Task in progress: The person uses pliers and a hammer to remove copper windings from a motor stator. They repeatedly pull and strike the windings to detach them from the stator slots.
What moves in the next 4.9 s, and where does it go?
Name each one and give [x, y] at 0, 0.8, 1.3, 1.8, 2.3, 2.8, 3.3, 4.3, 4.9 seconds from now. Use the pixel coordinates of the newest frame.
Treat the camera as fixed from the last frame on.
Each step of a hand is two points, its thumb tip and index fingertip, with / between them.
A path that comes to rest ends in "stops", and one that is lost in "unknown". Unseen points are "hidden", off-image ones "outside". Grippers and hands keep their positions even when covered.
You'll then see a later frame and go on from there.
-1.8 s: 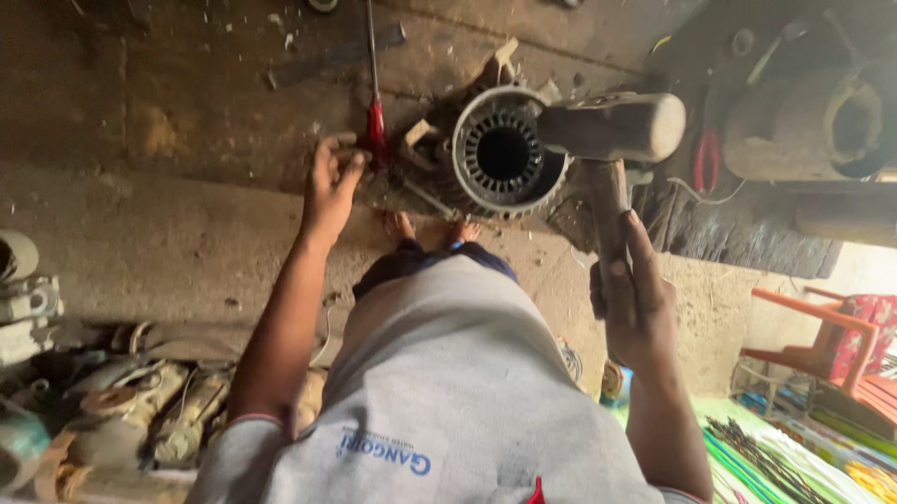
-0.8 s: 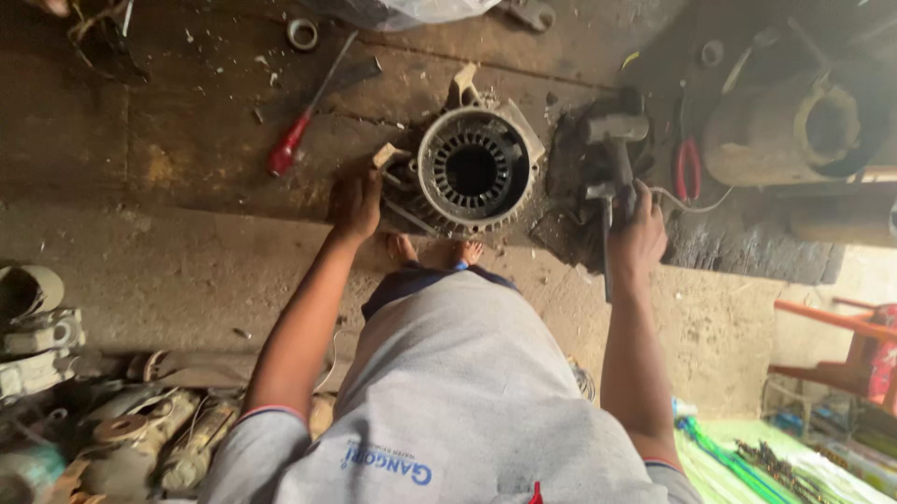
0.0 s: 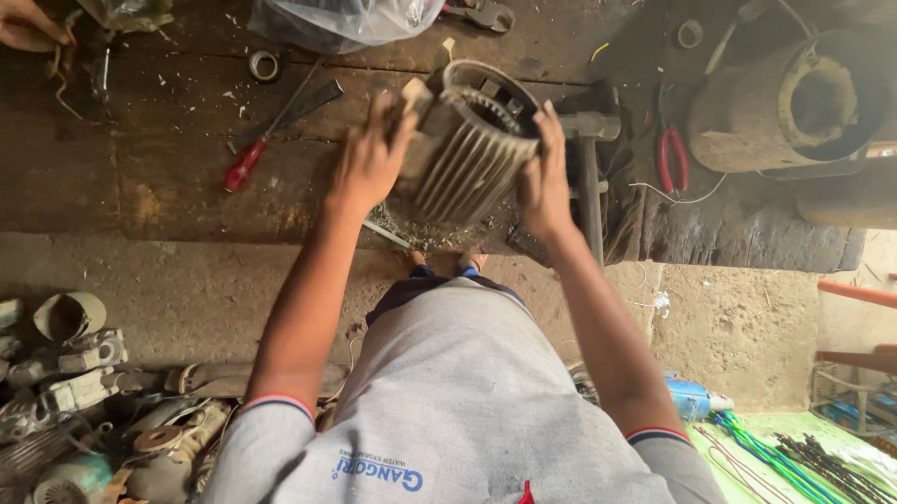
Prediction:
large sledge hammer: [589, 165] [589, 165] [589, 165] [589, 165] [560, 190] [561, 188] [562, 208] [441, 196] [398, 193]
finned motor stator housing: [467, 147] [514, 78] [477, 105] [463, 132] [395, 210] [378, 237] [373, 213] [370, 197] [363, 195]
left hand: [405, 119]/[392, 106] [464, 57]/[450, 55] [470, 40]/[461, 23] [471, 84]/[456, 56] [383, 249]/[370, 219] [389, 278]/[366, 253] [384, 258]/[367, 230] [323, 139]/[322, 125] [312, 141]/[314, 125]
right hand: [529, 159]/[540, 111] [560, 152]/[562, 121] [513, 53]/[530, 30] [498, 99]/[525, 64] [545, 235]/[573, 197] [554, 229]/[556, 224] [565, 284]/[565, 269] [444, 256]/[441, 207] [427, 252]/[419, 201]

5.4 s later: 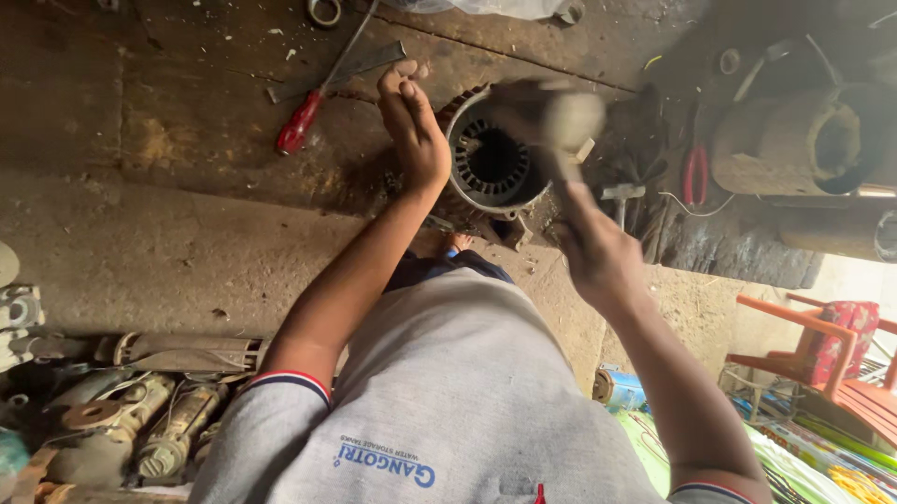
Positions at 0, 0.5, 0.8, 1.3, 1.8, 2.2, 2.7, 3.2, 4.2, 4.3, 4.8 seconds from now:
large sledge hammer: [561, 157] [590, 156] [536, 156] [566, 133] [520, 192] [538, 203] [646, 213] [662, 182] [611, 158] [623, 179] [610, 179]
left hand: [414, 88]/[418, 70] [408, 90]/[414, 64] [414, 86]/[415, 60] [423, 84]/[416, 63] [424, 79]/[419, 60] [420, 84]/[418, 63] [427, 78]/[421, 61] [433, 76]/[426, 65] [442, 75]/[435, 64] stops
right hand: [563, 226]/[574, 176] [573, 226]/[587, 175] [568, 244]/[573, 186] [579, 221]/[592, 165] [567, 257]/[565, 209] [557, 256]/[555, 212] [629, 270]/[651, 227] [641, 259]/[667, 216] [617, 251]/[634, 198] [616, 266]/[643, 212] [617, 269]/[636, 214]

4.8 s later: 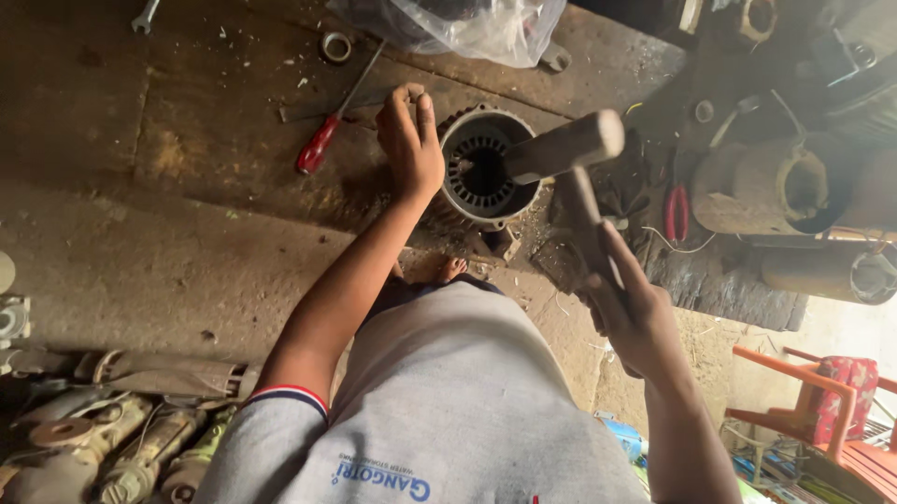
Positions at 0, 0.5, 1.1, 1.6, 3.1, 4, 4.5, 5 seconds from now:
large sledge hammer: [579, 196] [541, 218] [550, 165] [630, 189] stops
finned motor stator housing: [485, 168] [485, 177] [491, 184] [490, 186] [495, 180] [492, 177] [484, 179] [484, 179]
red-handled screwdriver: [336, 116] [336, 116] [336, 116] [336, 116] [336, 116] [336, 116] [336, 125] [317, 109]
left hand: [426, 102]/[417, 92] [421, 104]/[413, 94] [420, 108]/[411, 102] [446, 136]/[441, 133] [415, 168]/[410, 160] [514, 218]/[485, 208] [380, 159]/[378, 150] [368, 123]/[365, 104]
right hand: [586, 281]/[603, 229] [569, 276]/[570, 229] [574, 225]/[576, 178] [621, 209]/[641, 174] [634, 225]/[654, 201] stops

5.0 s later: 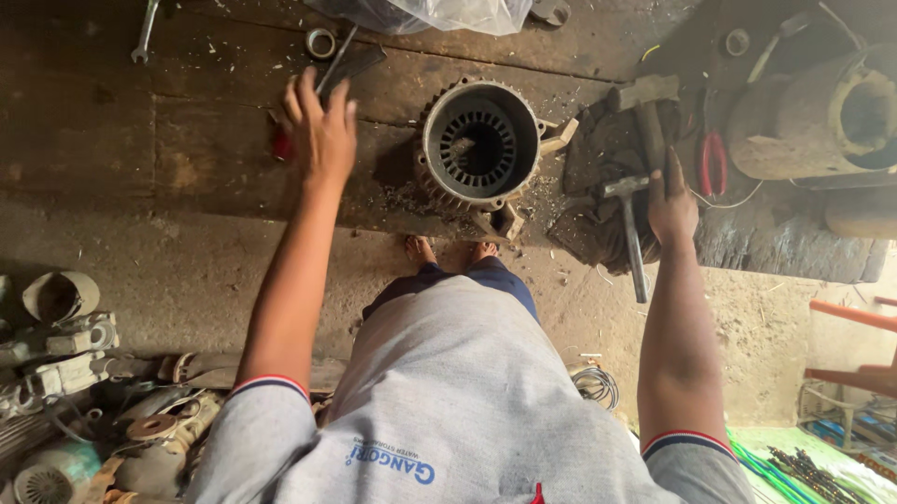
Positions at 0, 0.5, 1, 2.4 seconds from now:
left hand: [355, 107]/[349, 87] [492, 207]/[475, 179] [514, 221]/[500, 187] [479, 222]/[462, 185]
right hand: [654, 173]/[672, 147] [657, 171]/[675, 145] [604, 160]/[620, 131] [538, 179]/[538, 159]

